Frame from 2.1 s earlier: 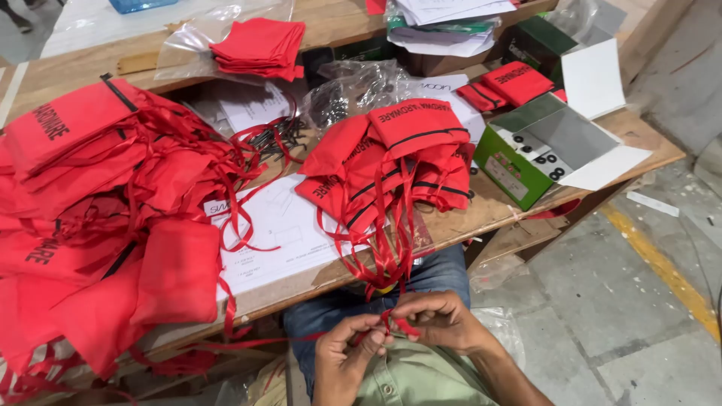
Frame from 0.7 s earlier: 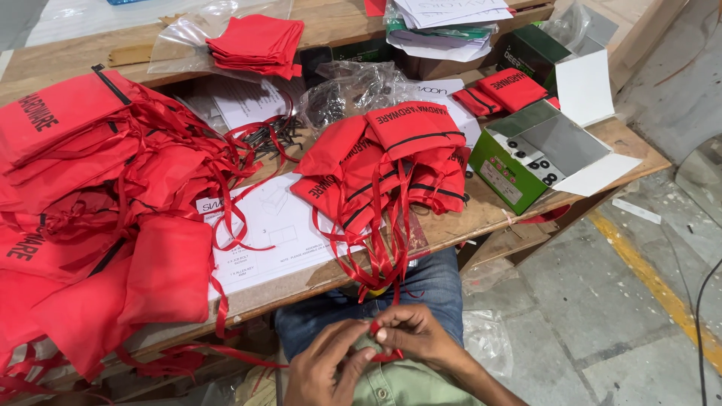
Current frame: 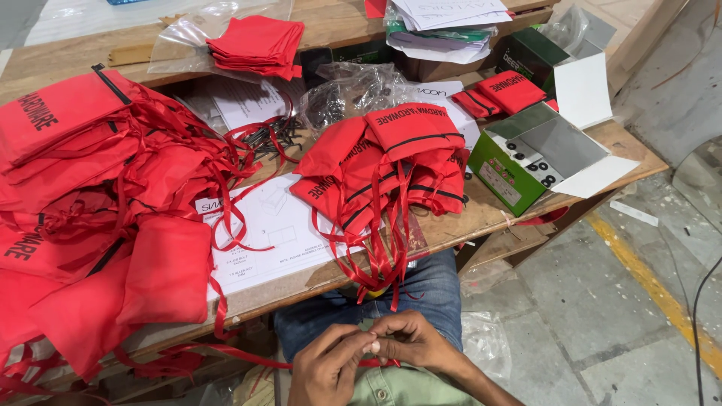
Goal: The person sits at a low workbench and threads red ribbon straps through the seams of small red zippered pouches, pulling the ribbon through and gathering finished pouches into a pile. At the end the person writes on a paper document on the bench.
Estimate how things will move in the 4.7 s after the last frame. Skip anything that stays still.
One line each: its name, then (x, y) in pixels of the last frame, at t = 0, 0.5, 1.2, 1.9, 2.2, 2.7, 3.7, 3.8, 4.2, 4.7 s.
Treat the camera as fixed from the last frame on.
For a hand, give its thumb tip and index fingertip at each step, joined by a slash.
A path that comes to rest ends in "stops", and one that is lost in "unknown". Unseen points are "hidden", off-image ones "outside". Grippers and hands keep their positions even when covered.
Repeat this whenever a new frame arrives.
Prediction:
red ribbon: (377, 356) (375, 355) (361, 331) (370, 328) (371, 325) (372, 324) (359, 332) (361, 331) (362, 326) (358, 329)
left hand: (361, 347)/(370, 332) (360, 346)/(372, 327) (359, 330)/(348, 330) (359, 333)/(354, 326) (357, 341)/(363, 323) (354, 338)/(357, 320) (350, 329)/(358, 340) (338, 325)/(350, 332) (355, 335)/(350, 320) (351, 333)/(358, 327)
right hand: (375, 346)/(367, 348) (372, 346)/(367, 347) (369, 339)/(360, 329) (373, 332)/(368, 328) (374, 327)/(367, 325) (374, 327)/(367, 325) (370, 337)/(365, 326) (374, 336)/(371, 329) (377, 330)/(369, 326) (370, 339)/(364, 329)

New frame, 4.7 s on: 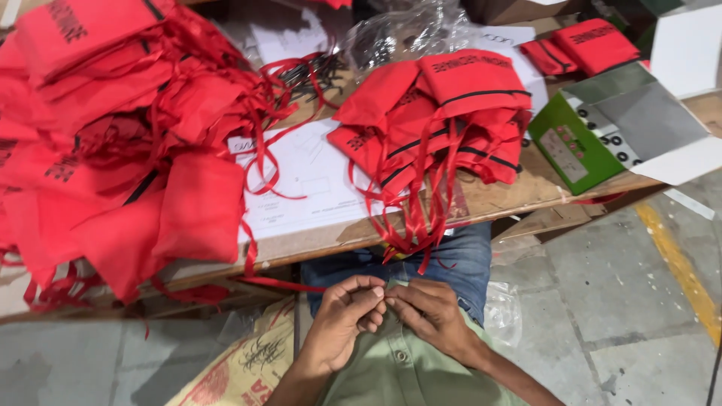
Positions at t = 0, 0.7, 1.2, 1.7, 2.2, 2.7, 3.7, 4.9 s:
red HARDWARE pouch: (594, 46) (631, 47) (611, 51) outside (340, 196) (333, 191) (371, 268) (320, 190)
red ribbon: (381, 291) (407, 281) (398, 277) (388, 273) (359, 253) (340, 252) hidden (344, 229)
left hand: (374, 293)/(381, 288) (591, 75)/(602, 62) (614, 79)/(618, 78) outside (295, 151)/(304, 137) (325, 207)/(317, 173) (362, 252)/(367, 205) (302, 168)/(312, 152)
right hand: (393, 303)/(389, 293) (398, 278)/(393, 281) unknown

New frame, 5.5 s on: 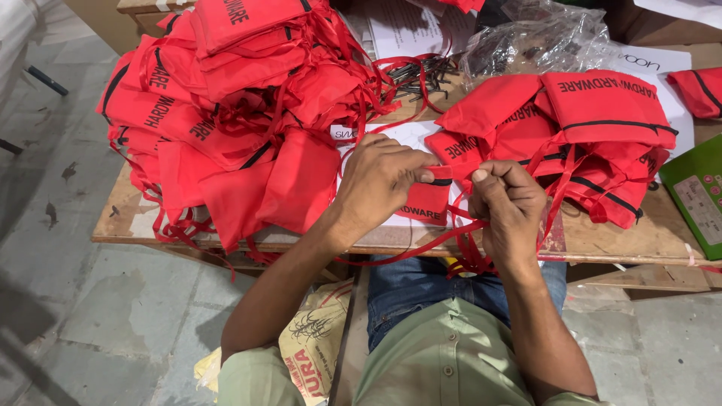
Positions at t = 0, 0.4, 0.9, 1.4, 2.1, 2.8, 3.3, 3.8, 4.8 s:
red HARDWARE pouch: (429, 196) (448, 204) (449, 209) (448, 212) (450, 212) (440, 202) (439, 196) (434, 201) (433, 202)
red ribbon: (442, 239) (441, 243) (457, 259) (459, 258) (464, 260) (445, 257) (440, 256) (437, 255) (434, 260)
left hand: (414, 174)/(433, 162) (465, 188)/(474, 162) (466, 184)/(479, 169) (454, 189)/(480, 174) (469, 194)/(473, 180) (455, 191)/(463, 172) (446, 186)/(462, 167) (437, 187)/(466, 168) (439, 185)/(464, 169)
right hand: (481, 174)/(478, 174) (478, 184)/(472, 178) (488, 190)/(478, 186) (474, 198)/(467, 189) (473, 197)/(464, 191) (469, 197)/(465, 186) (470, 196)/(479, 172) (467, 196)/(469, 177) (477, 199)/(477, 188)

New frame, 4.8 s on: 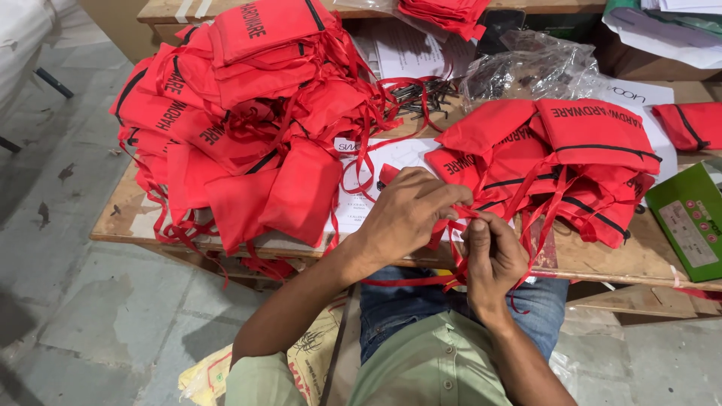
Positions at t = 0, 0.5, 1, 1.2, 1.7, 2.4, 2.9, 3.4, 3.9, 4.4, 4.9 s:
red HARDWARE pouch: (435, 223) (435, 221) (425, 223) (422, 223) (426, 223) (424, 221) (416, 210) (417, 209) (423, 221) (417, 218) (418, 215)
left hand: (441, 207)/(466, 193) (441, 209)/(464, 196) (441, 207)/(469, 191) (437, 216)/(461, 201) (446, 226)/(462, 213) (428, 205)/(447, 201) (421, 183)/(421, 173) (422, 185)/(422, 175) (437, 217)/(446, 198) (435, 200)/(438, 188) (433, 191)/(433, 184)
right hand: (477, 222)/(477, 212) (476, 222)/(471, 217) (467, 233)/(470, 226) (465, 234)/(465, 223) (460, 230)/(463, 217) (469, 222)/(466, 202) (453, 214)/(452, 205) (461, 211)/(465, 176) (447, 216)/(477, 157) (446, 218)/(457, 201) (458, 216)/(455, 214)

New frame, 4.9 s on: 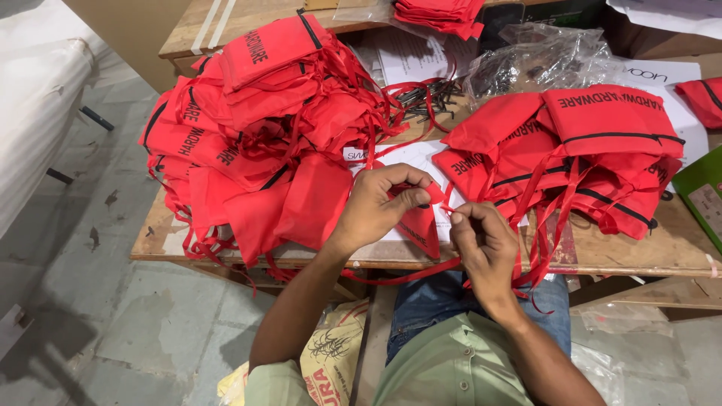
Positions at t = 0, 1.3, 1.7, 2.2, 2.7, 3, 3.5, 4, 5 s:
red HARDWARE pouch: (417, 219) (421, 222) (424, 224) (425, 222) (429, 226) (426, 225) (427, 236) (387, 260) (408, 280)
red ribbon: (434, 270) (434, 269) (433, 268) (434, 272) (433, 268) (430, 267) (446, 262) (412, 270) (427, 289)
left hand: (428, 194)/(429, 187) (434, 198)/(433, 184) (437, 204)/(437, 174) (433, 192)/(431, 169) (440, 201)/(443, 176) (439, 186)/(439, 175) (439, 259)/(434, 246) (397, 263)/(419, 270) (418, 280)/(429, 285)
right hand: (457, 217)/(455, 215) (447, 213)/(450, 201) (451, 214)/(475, 174) (454, 214)/(475, 183) (452, 213)/(477, 175) (448, 215)/(461, 177) (446, 202)/(436, 207) (419, 264)/(409, 256) (447, 287)/(438, 270)

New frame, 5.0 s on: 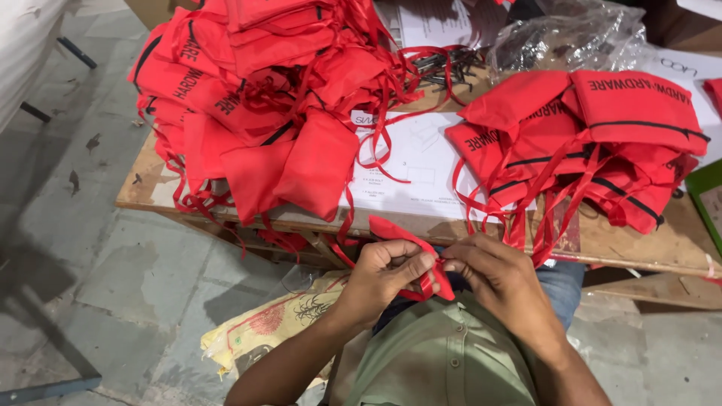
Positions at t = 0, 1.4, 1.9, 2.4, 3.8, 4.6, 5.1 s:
red HARDWARE pouch: (415, 257) (450, 287) (456, 273) (448, 299) (444, 271) stops
red ribbon: (434, 268) (424, 259) (448, 253) (431, 257) (447, 251) (461, 253) (450, 260)
left hand: (427, 258)/(436, 264) (407, 271)/(410, 267) unknown
right hand: (455, 268)/(449, 250) (460, 261)/(452, 244) (467, 244)/(453, 236) (448, 262)/(444, 242) (461, 257)/(464, 245) (481, 254)/(478, 249) (464, 263)/(462, 257)

